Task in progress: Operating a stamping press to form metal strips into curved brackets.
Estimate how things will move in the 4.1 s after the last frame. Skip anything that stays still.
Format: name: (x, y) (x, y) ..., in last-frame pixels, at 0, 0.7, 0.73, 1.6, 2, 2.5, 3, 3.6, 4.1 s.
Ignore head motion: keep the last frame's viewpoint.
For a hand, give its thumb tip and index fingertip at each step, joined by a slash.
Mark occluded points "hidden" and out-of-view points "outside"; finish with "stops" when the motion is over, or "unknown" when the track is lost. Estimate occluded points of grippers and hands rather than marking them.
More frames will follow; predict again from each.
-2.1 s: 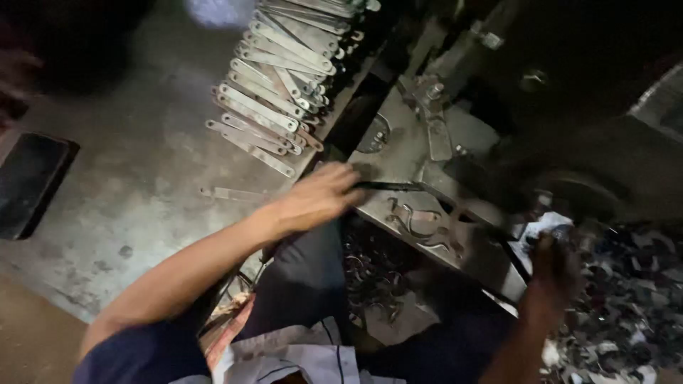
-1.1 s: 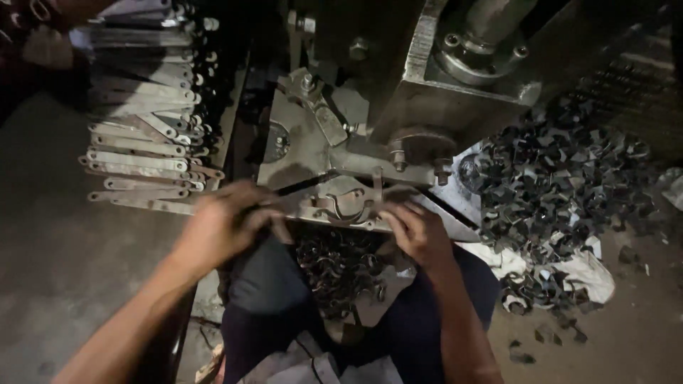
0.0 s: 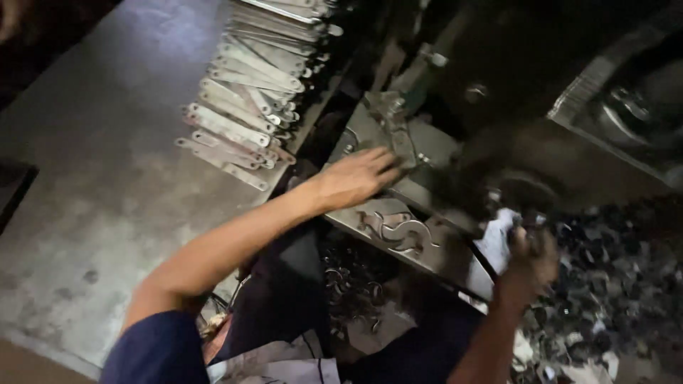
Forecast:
two-holed steel bracket strip: hidden (196, 161) (197, 161) (441, 172) hidden hidden hidden (444, 177) (442, 230)
two-holed steel bracket strip: hidden hidden hidden hidden hidden (221, 164) (201, 171) (208, 177) (208, 163)
left hand: (376, 180)/(401, 162) (153, 167)/(150, 154) (153, 167)/(150, 155) (417, 163)/(430, 158) (386, 173)/(401, 149) (190, 169)/(181, 129) (187, 173)/(187, 150) (184, 175)/(185, 156) (180, 165)/(180, 146)
right hand: (521, 232)/(528, 225) (464, 257)/(467, 253) (463, 258)/(467, 254) (493, 215)/(499, 217) (488, 211)/(490, 203) (459, 272)/(465, 261) (463, 262)/(468, 255) (439, 214)/(450, 199) (441, 228)/(441, 248)

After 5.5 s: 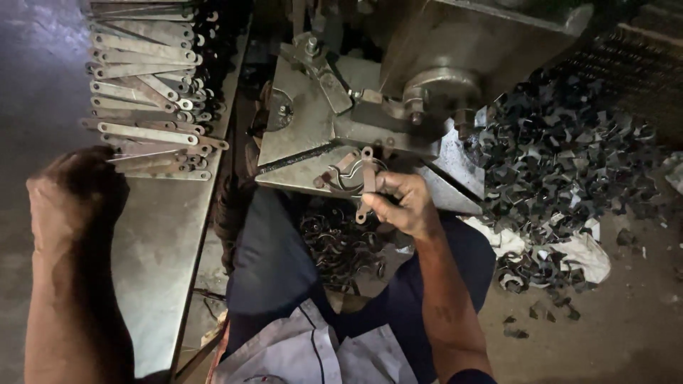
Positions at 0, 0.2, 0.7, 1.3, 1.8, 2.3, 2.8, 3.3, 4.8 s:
curved steel bracket: (353, 171) (353, 171) (353, 171) (363, 172) (359, 180) (349, 183) (370, 179) (382, 185) (376, 169)
two-holed steel bracket strip: (355, 164) (355, 164) (355, 164) (363, 168) (362, 178) (353, 181) (377, 176) (389, 184) (383, 169)
two-holed steel bracket strip: (368, 183) (366, 184) (339, 235) hidden hidden hidden hidden hidden hidden
left hand: (103, 164)/(110, 151) (108, 171)/(108, 153) (106, 174)/(108, 156) (107, 176)/(115, 173) (115, 177)/(117, 173) (116, 180)/(118, 176) (120, 178)/(120, 173) (119, 179)/(121, 171) (109, 175)/(115, 165)
right hand: (368, 198)/(367, 199) (367, 201)/(368, 201) (353, 244)/(358, 242) (376, 177)/(376, 157) (367, 202)/(377, 182) (359, 209)/(366, 180) (383, 195)/(377, 169) (399, 207)/(384, 171) (400, 157)/(368, 150)

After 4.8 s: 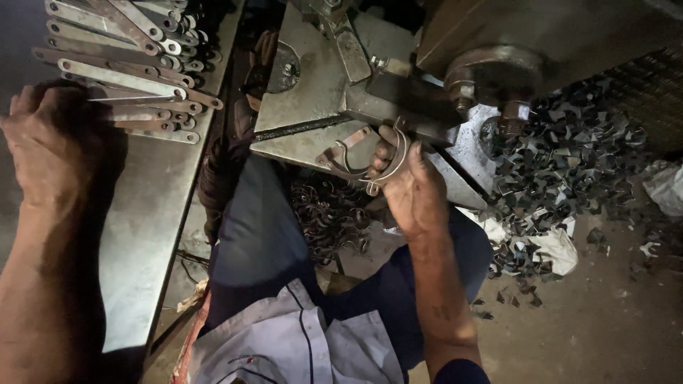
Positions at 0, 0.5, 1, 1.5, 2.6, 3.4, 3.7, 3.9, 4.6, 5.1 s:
curved steel bracket: (399, 158) (411, 142) (423, 156) (369, 162) (365, 194) (298, 185) (294, 185) (301, 193) (293, 193) (290, 194)
two-holed steel bracket strip: (406, 158) (415, 142) (427, 156) (374, 162) (368, 196) (306, 186) (306, 187) (315, 189) (325, 185) (324, 185)
two-holed steel bracket strip: (130, 99) (129, 100) (120, 120) stops
left hand: (84, 123)/(92, 113) (76, 131)/(86, 120) (286, 209)/(272, 170) (320, 219)/(310, 208) (302, 231)/(290, 216) (299, 207)/(307, 181) (300, 201)/(306, 186) (300, 199)/(308, 184) (292, 200)/(302, 181) (289, 200)/(302, 185)
right hand: (420, 145)/(384, 132) (422, 158)/(411, 137) (434, 177)/(415, 147) (382, 182)/(367, 159) (377, 203)/(359, 212) (304, 207)/(299, 166) (304, 206)/(301, 166) (312, 201)/(305, 165) (328, 195)/(336, 138) (325, 191)/(334, 139)

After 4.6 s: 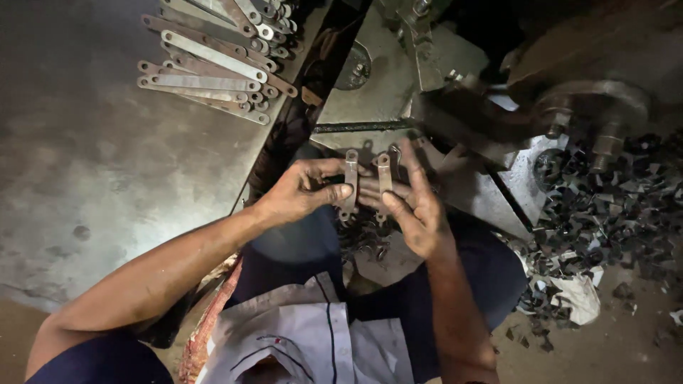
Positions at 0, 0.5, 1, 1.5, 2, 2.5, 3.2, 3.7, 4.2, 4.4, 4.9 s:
two-holed steel bracket strip: (203, 82) (203, 82) (203, 82) (203, 82) (203, 82) (203, 82) (214, 65) (220, 91) (401, 180) (455, 150) (454, 121)
rusty curved bracket: (414, 145) (414, 145) (414, 145) (414, 145) (414, 145) (414, 145) (391, 163) hidden hidden hidden hidden
dark curved bracket: (404, 176) (404, 176) (404, 176) (404, 176) (404, 176) (404, 176) (384, 182) hidden hidden hidden hidden
left hand: (349, 191)/(361, 175) (347, 191)/(359, 178) (349, 186)/(362, 176) (345, 185)/(357, 178) (350, 192)/(357, 177) (328, 182)/(344, 161) (175, 77)/(166, 52) (180, 89)/(171, 91) (393, 156)/(395, 149) (434, 130)/(437, 126) (438, 120)/(451, 103)
right hand: (387, 195)/(407, 141) (384, 190)/(403, 141) (385, 185)/(399, 141) (379, 188)/(390, 144) (366, 192)/(383, 144) (381, 229)/(383, 185) (363, 201)/(378, 161) (340, 246)/(342, 212) (418, 221)/(410, 200) (464, 194)/(459, 190) (488, 164)/(499, 159)

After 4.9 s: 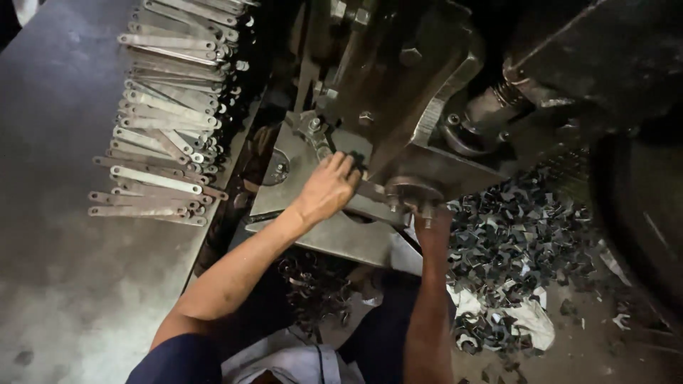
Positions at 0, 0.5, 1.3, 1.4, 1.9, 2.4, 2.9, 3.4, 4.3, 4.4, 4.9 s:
two-holed steel bracket strip: (370, 181) (366, 181) hidden hidden hidden (339, 242) stops
two-holed steel bracket strip: (144, 201) (144, 201) (160, 216) (150, 215) (149, 203) (356, 213) (371, 179) (369, 179) (365, 178) (365, 178) (361, 232)
two-holed steel bracket strip: hidden hidden hidden hidden (157, 210) (157, 210) (157, 210) (157, 225) (329, 238) (356, 212) (379, 186)
left hand: (347, 186)/(353, 171) (340, 187)/(348, 172) (153, 212)/(155, 194) (118, 223)/(113, 209) (83, 228)/(96, 215) (338, 189)/(337, 185) (351, 182)/(354, 172) (159, 231)/(161, 218) (314, 203)/(316, 198) (336, 187)/(335, 183) (356, 181)/(357, 170)
right hand: (413, 208)/(420, 202) (410, 209)/(428, 202) (437, 243)/(434, 237) (430, 252)/(431, 245) (419, 248)/(422, 243) (376, 208)/(386, 190) (413, 201)/(432, 194) (430, 253)/(429, 249) (369, 206)/(385, 191) (375, 205)/(384, 191) (423, 204)/(436, 195)

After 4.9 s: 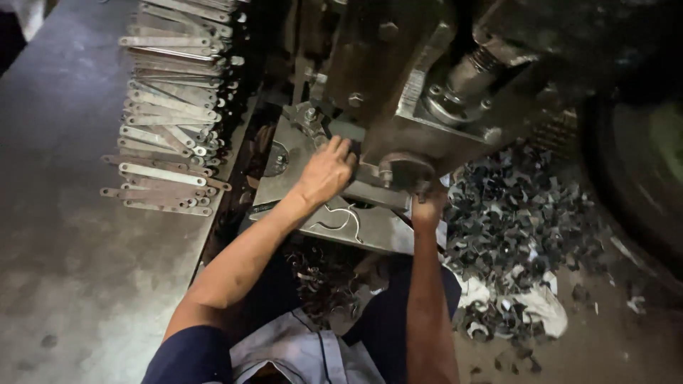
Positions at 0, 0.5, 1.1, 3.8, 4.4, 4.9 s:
two-holed steel bracket strip: (369, 170) hidden hidden hidden (335, 215) (335, 215)
two-holed steel bracket strip: (149, 195) (149, 195) (172, 204) hidden (367, 166) hidden
left hand: (347, 167)/(348, 156) (237, 205)/(243, 182) (130, 210)/(121, 201) (340, 166)/(341, 152) (352, 168)/(349, 160) (326, 178)/(337, 156)
right hand: (417, 189)/(430, 179) (437, 231)/(444, 226) (407, 241)/(407, 238) (394, 193)/(389, 184) (423, 184)/(432, 179) (435, 184)/(439, 176)

